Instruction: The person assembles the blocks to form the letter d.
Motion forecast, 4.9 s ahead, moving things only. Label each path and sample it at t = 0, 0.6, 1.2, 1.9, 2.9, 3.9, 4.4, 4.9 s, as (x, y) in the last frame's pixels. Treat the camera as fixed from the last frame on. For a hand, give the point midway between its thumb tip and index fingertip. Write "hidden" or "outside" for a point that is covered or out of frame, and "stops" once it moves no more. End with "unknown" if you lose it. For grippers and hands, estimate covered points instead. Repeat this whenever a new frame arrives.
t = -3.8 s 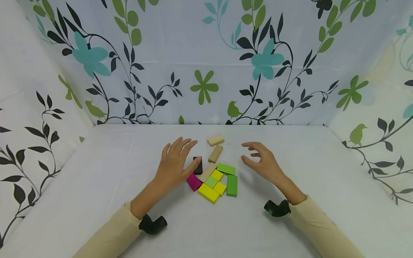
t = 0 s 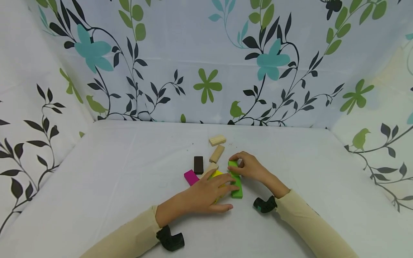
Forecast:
cream wooden block: (218, 140) (218, 140) (218, 140) (217, 140) (219, 141) (226, 144) (230, 149) (230, 154)
right hand: (226, 165) (226, 164) (227, 155) (222, 142) (222, 143) (226, 140) (226, 147) (227, 152)

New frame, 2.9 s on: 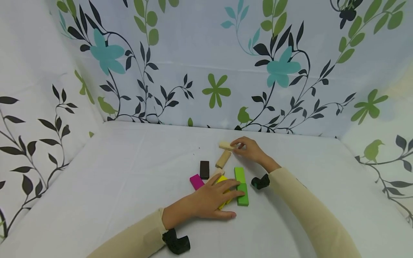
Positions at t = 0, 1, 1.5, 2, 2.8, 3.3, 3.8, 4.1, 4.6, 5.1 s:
cream wooden block: (226, 145) (234, 150) (237, 154) (238, 159) stops
magenta block: (197, 182) (197, 182) (197, 182) (197, 182) (197, 182) (197, 182) (197, 182) (197, 182) (204, 188) (202, 188)
left hand: (236, 204) (236, 204) (237, 204) (236, 203) (236, 201) (233, 192) (214, 182) (202, 185) (196, 186) (195, 187)
right hand: (229, 148) (233, 146) (233, 152) (234, 157) (234, 160) (236, 170) (236, 178) stops

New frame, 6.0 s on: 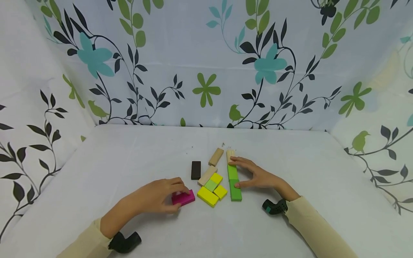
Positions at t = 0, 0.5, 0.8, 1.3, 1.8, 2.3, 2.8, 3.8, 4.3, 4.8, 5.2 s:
magenta block: (183, 199) (184, 203) (186, 209) (199, 218) (218, 223) (233, 221) (235, 219) (238, 212) stops
left hand: (182, 200) (181, 203) (185, 210) (198, 220) (217, 226) (231, 224) (233, 221) (235, 212) (227, 203) (218, 191) (218, 194)

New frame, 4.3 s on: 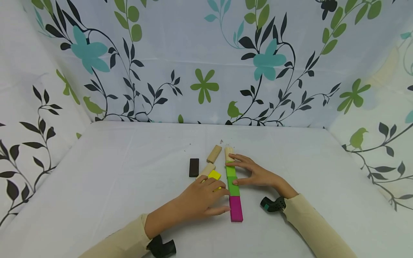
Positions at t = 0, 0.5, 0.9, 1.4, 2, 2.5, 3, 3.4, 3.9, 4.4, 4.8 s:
yellow rectangular block: (205, 193) (205, 193) (208, 195) (206, 199) (199, 204) (191, 207) (185, 210) (178, 207) (170, 198) (169, 203) (169, 203)
yellow square block: (215, 175) (215, 175) (216, 175) (214, 177) (209, 183) (203, 186) (199, 188) (192, 185) (182, 176) hidden hidden
yellow square block: (219, 189) (219, 189) (219, 190) (217, 194) (212, 200) (205, 204) (199, 205) (193, 202) (184, 191) stops
left hand: (226, 201) (216, 189) (216, 192) (213, 195) (207, 200) (200, 204) (195, 205) (189, 201) (181, 192) (191, 186) (198, 183)

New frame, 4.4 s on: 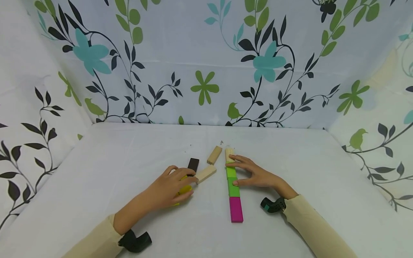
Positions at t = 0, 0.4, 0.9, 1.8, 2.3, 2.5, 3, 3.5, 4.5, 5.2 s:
dark brown block: (193, 166) (193, 166) (193, 166) (193, 166) (193, 166) (193, 166) (193, 168) (192, 170) (192, 180) (192, 191)
long pale wooden block: (206, 173) (207, 173) (212, 176) (218, 177) stops
left hand: (192, 186) (199, 183) (203, 187) (208, 190) (209, 190) (207, 184) (196, 170) (194, 172) (195, 182) (194, 194)

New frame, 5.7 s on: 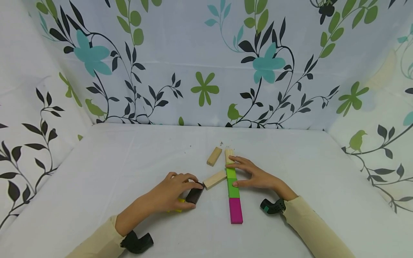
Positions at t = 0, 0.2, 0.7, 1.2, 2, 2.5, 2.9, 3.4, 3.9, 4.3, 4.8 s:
yellow rectangular block: (167, 205) (167, 205) (167, 205) (167, 205) (167, 205) (162, 204) (160, 206) (159, 212) (170, 222) (175, 222) (187, 233)
left hand: (196, 197) (196, 196) (198, 193) (191, 185) (178, 185) (170, 205) (164, 208) (163, 215) (172, 226) (175, 224) (183, 233)

